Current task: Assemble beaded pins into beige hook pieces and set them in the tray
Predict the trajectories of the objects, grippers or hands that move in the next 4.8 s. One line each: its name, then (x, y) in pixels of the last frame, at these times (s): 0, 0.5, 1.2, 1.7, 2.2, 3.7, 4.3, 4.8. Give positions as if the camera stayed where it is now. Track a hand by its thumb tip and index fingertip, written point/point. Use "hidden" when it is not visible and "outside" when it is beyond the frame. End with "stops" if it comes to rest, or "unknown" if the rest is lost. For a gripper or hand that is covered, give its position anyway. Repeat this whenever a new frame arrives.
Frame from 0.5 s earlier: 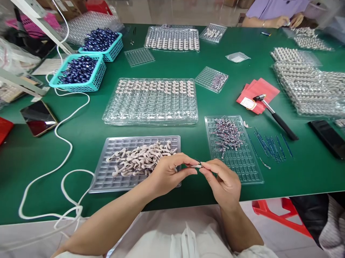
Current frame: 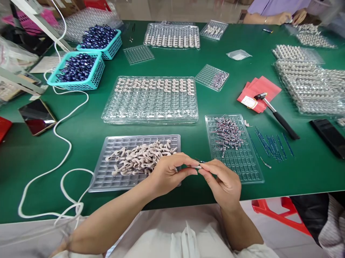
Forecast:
beige hook piece: (197, 167) (197, 167) (196, 163) (148, 154) hidden hidden hidden hidden
beige hook piece: hidden hidden hidden hidden hidden (193, 168) (192, 168) (186, 163)
left hand: (196, 172)/(199, 167) (196, 172)/(200, 168) (197, 171)/(196, 162) (151, 157)/(153, 155) (167, 100)/(168, 98) (195, 168)/(199, 168) (193, 170)/(197, 170) (188, 164)/(189, 169)
right hand: (203, 172)/(200, 168) (203, 172)/(200, 168) (203, 168)/(201, 171) (210, 172)/(208, 163) (216, 169)/(213, 162) (227, 155)/(227, 158) (222, 152)/(224, 155) (216, 164)/(214, 168)

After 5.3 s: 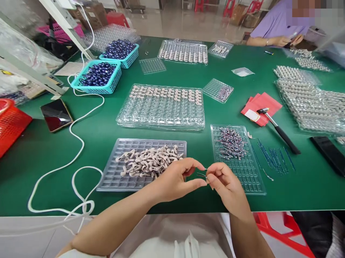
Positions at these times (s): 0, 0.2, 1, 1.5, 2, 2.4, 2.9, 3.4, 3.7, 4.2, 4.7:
left hand: (206, 183)/(204, 173) (204, 176)/(203, 181) (204, 173)/(197, 179) (204, 175)/(196, 181) (202, 173)/(198, 180) (198, 169)/(205, 169) (202, 172)/(203, 163) (201, 172)/(202, 163) (200, 172)/(203, 163) (197, 168)/(202, 163) (198, 169)/(203, 163)
right hand: (210, 175)/(208, 173) (208, 176)/(206, 172) (207, 178)/(206, 178) (211, 179)/(209, 181) (213, 178)/(211, 180) (218, 174)/(217, 173) (211, 176)/(210, 175) (210, 175)/(208, 175) (209, 176)/(206, 174) (205, 175)/(202, 175) (203, 174)/(199, 174)

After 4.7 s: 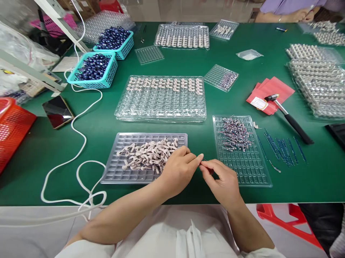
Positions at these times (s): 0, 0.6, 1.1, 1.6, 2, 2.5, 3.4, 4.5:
left hand: (199, 162)/(204, 155) (203, 166)/(206, 161) (202, 164)/(206, 162) (202, 166)/(207, 164) (202, 166)/(207, 164) (203, 166)/(207, 163) (196, 170)/(197, 162) (164, 85)/(158, 84)
right hand: (204, 167)/(200, 167) (211, 166)/(209, 167) (213, 169)/(210, 165) (212, 170)/(208, 165) (212, 170)/(208, 166) (211, 169)/(207, 166) (207, 170)/(204, 169) (210, 168)/(206, 167)

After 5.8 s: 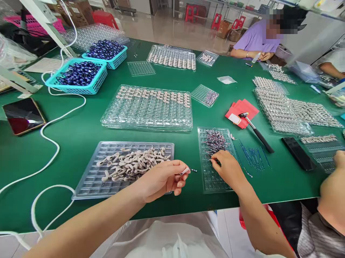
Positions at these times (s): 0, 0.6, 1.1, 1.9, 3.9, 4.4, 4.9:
beige hook piece: (184, 171) (175, 171) hidden hidden hidden hidden hidden
thin metal pin: hidden (203, 165) (189, 177) (188, 177) hidden hidden hidden
left hand: (190, 166)/(186, 174) (179, 167)/(182, 172) (187, 176)/(182, 182) (186, 173)/(183, 182) (191, 183)/(187, 170) (182, 165)/(188, 159) (187, 174)/(185, 167)
right hand: (214, 159)/(212, 160) (212, 169)/(210, 170) (193, 181)/(186, 179) (192, 177)/(189, 178) unknown

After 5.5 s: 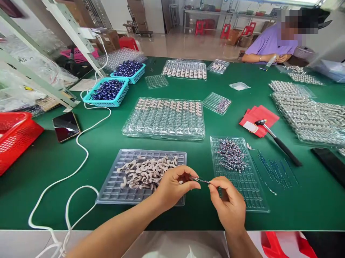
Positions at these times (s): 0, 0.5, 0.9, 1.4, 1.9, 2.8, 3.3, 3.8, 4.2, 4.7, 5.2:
beige hook piece: (193, 178) (193, 178) (197, 177) (198, 177) (199, 178) (201, 181) (202, 181) (202, 182) (204, 184) (204, 183) (206, 182)
left hand: (204, 185)/(196, 179) (201, 185)/(198, 179) (197, 180)/(200, 177) (197, 179)/(199, 175) (198, 181)/(198, 176) (199, 184)/(202, 182) (199, 183)/(202, 182) (200, 184)/(203, 183) (199, 185)/(204, 187) (200, 186)/(204, 185) (200, 186)/(201, 181)
right hand: (212, 187)/(211, 188) (211, 185)/(210, 186) (213, 184)/(212, 184) (213, 184)/(212, 184) (212, 185)/(211, 184) (207, 185)/(205, 185) (204, 188)/(205, 182) (208, 188)/(205, 184) (207, 188)/(204, 185) (207, 189)/(204, 185) (210, 184)/(211, 190)

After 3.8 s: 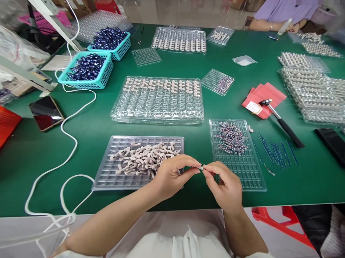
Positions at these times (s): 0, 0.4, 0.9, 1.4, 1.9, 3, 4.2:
left hand: (198, 170)/(201, 169) (197, 171)/(202, 172) (198, 172)/(202, 170) (199, 171)/(200, 166) (191, 171)/(193, 166) (154, 86)/(149, 88) (199, 167)/(201, 165)
right hand: (206, 172)/(203, 170) (206, 173)/(202, 170) (205, 173)/(203, 171) (209, 168)/(210, 175) (204, 174)/(203, 173) (205, 174)/(201, 173) (232, 154)/(231, 155)

